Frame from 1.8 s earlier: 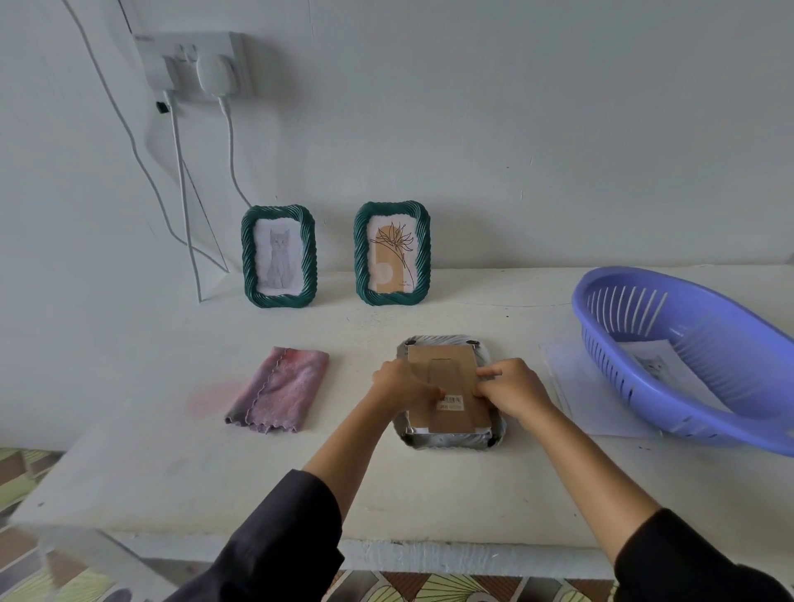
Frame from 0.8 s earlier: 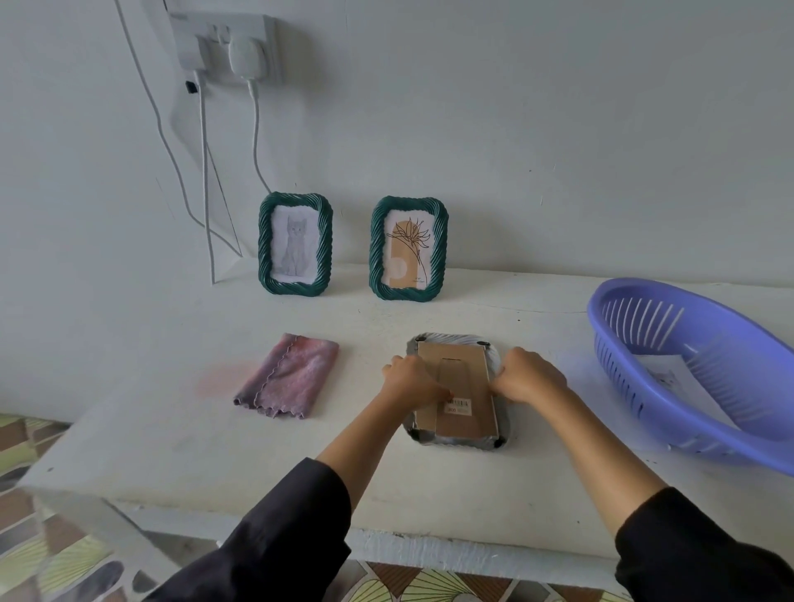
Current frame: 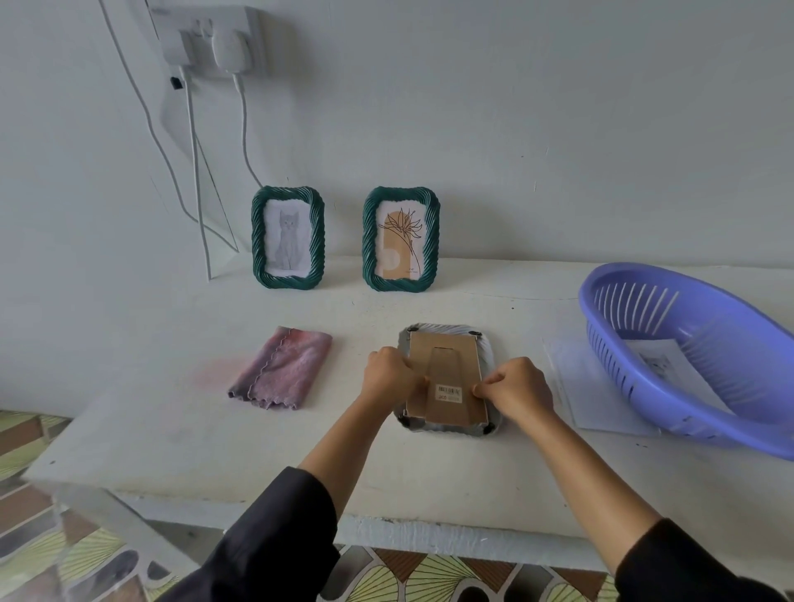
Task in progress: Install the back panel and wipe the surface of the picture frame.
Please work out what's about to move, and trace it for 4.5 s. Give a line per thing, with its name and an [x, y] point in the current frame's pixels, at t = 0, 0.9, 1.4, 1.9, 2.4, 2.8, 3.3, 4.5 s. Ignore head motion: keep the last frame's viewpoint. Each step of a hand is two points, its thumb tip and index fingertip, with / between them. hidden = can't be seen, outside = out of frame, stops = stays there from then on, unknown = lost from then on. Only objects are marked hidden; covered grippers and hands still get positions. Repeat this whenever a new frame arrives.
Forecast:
left hand: [424, 377]/[411, 375] [432, 384]/[415, 384] [409, 407]/[406, 400] [401, 407]/[403, 394] [412, 412]/[416, 402] [413, 412]/[415, 403] [413, 420]/[416, 406] [420, 423]/[418, 401]
right hand: [472, 388]/[478, 392] [470, 400]/[493, 399] [473, 403]/[493, 402] [477, 404]/[490, 425] [474, 421]/[472, 406] [476, 421]/[474, 413] [476, 422]/[477, 418] [491, 423]/[509, 435]

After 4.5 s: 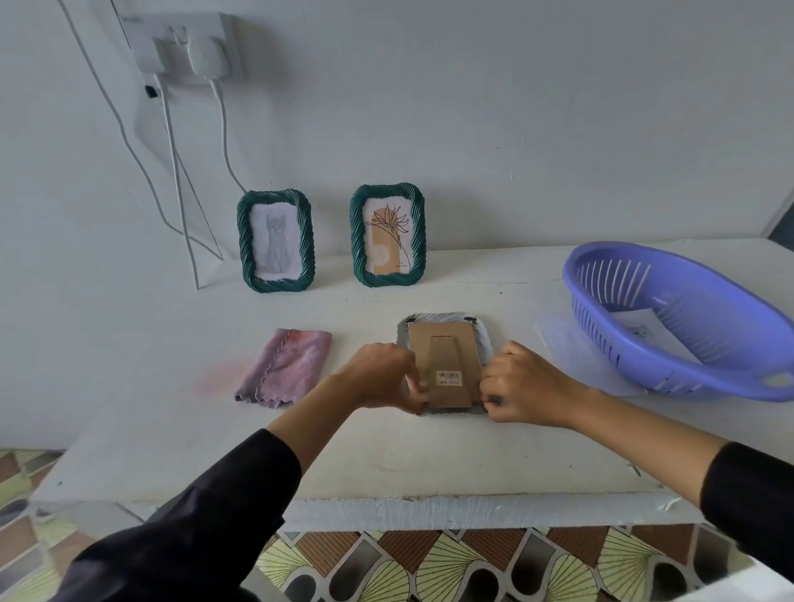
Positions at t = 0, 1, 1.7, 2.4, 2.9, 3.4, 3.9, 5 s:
gray picture frame: [445, 364] [445, 363] [446, 368] [445, 370] [445, 366] [488, 339] [440, 355] [442, 370]
brown cardboard back panel: [445, 364] [444, 363] [445, 367] [443, 370] [444, 365] [482, 338] hidden hidden
left hand: [427, 406]/[423, 387] [425, 402]/[421, 390] [413, 322]/[417, 316] [419, 326]/[415, 320] [400, 354]/[407, 343] [414, 337]/[414, 325] [415, 324]/[392, 299] [321, 348]/[286, 339]
right hand: [494, 399]/[512, 409] [480, 392]/[482, 391] [468, 320]/[464, 313] [467, 324]/[466, 329] [485, 355]/[481, 339] [516, 306]/[511, 296] [460, 317]/[450, 317] [479, 347]/[479, 328]

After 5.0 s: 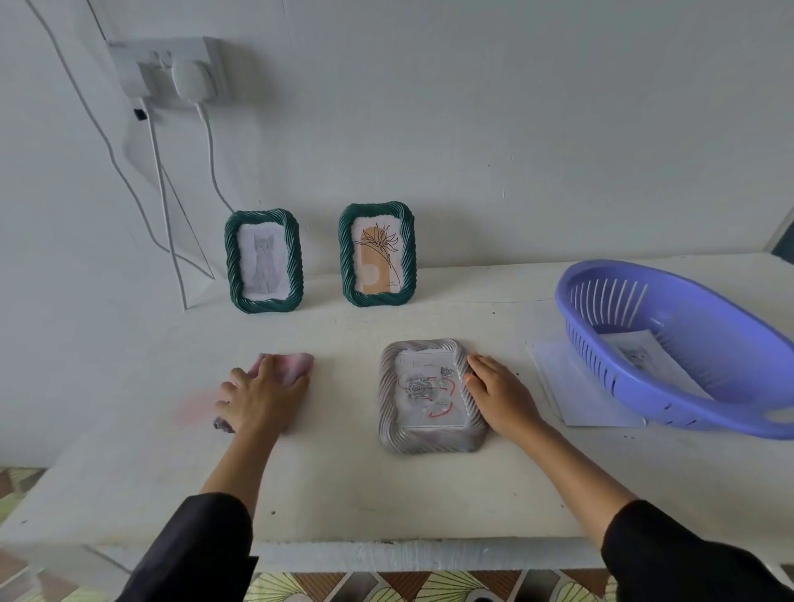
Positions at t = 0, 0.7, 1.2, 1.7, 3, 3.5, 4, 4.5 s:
pink cloth: [270, 385] [470, 331] [435, 376] [440, 388] [438, 389] [432, 375] [499, 337] [406, 359]
left hand: [305, 373]/[271, 363] [390, 335]/[386, 326] [383, 378]/[386, 353] [387, 376]/[385, 355] [387, 377]/[383, 357] [385, 377]/[387, 357] [409, 354]/[387, 337] [418, 360]/[394, 323]
right hand: [469, 373]/[469, 351] [459, 317]/[455, 311] [429, 385]/[394, 368] [450, 399]/[404, 394] [443, 392]/[400, 392] [432, 385]/[391, 379] [484, 335]/[485, 321] [461, 349]/[439, 349]

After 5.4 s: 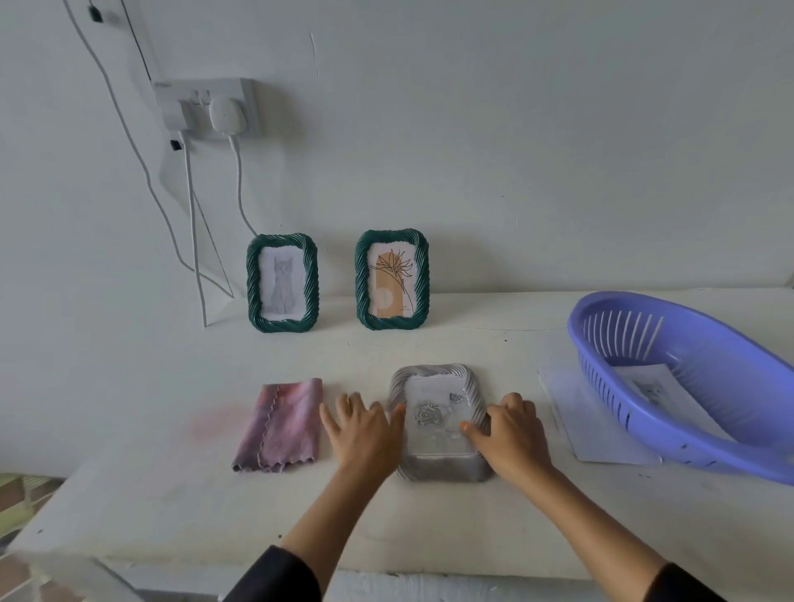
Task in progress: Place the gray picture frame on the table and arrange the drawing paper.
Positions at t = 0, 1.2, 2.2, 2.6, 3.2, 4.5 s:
gray picture frame: [439, 421] [501, 271] stops
left hand: [399, 402]/[380, 406] [469, 279]/[464, 264] [473, 300]/[469, 279] [478, 308]/[473, 288] [479, 308]/[472, 289] [519, 345]/[510, 337]
right hand: [464, 420]/[489, 419] [520, 276]/[517, 266] [522, 292]/[520, 281] [527, 295]/[529, 284] [529, 294]/[526, 287] [575, 297]/[587, 279]

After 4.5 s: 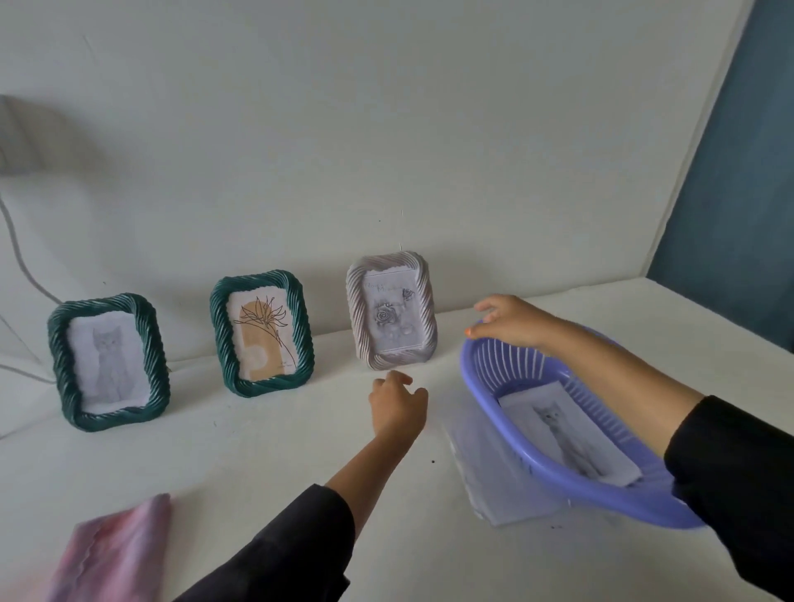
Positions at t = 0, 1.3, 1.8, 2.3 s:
white drawing paper: [499, 469] [441, 426] [504, 323] [547, 370]
purple plastic basket: [581, 425] [577, 405] [602, 423] [602, 423]
left hand: [416, 390]/[407, 380] [456, 436]/[438, 433] [543, 327]/[508, 260] [517, 362]/[493, 337]
right hand: [464, 332]/[474, 306] [525, 468]/[512, 435] [573, 285]/[536, 323] [592, 377]/[574, 367]

